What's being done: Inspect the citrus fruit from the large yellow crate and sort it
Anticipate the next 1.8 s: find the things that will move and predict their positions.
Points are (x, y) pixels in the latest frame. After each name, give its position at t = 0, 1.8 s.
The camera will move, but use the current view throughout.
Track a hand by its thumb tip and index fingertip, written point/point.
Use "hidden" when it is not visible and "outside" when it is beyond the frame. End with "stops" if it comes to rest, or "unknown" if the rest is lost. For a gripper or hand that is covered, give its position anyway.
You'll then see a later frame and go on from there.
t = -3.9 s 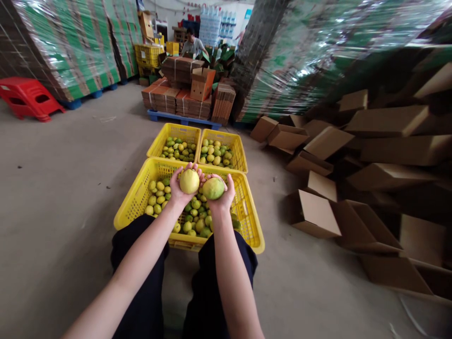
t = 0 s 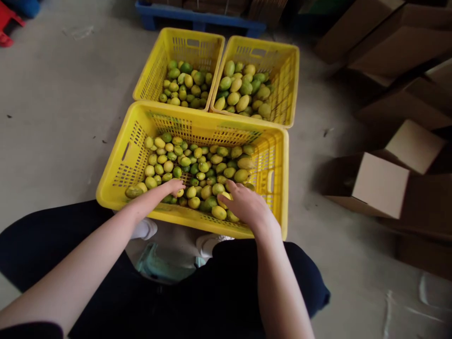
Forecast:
pale yellow-green citrus fruit: (225, 200) (244, 177)
left hand: (182, 200)/(185, 193) (183, 179)/(182, 172)
right hand: (220, 194)/(226, 182) (231, 167)/(238, 178)

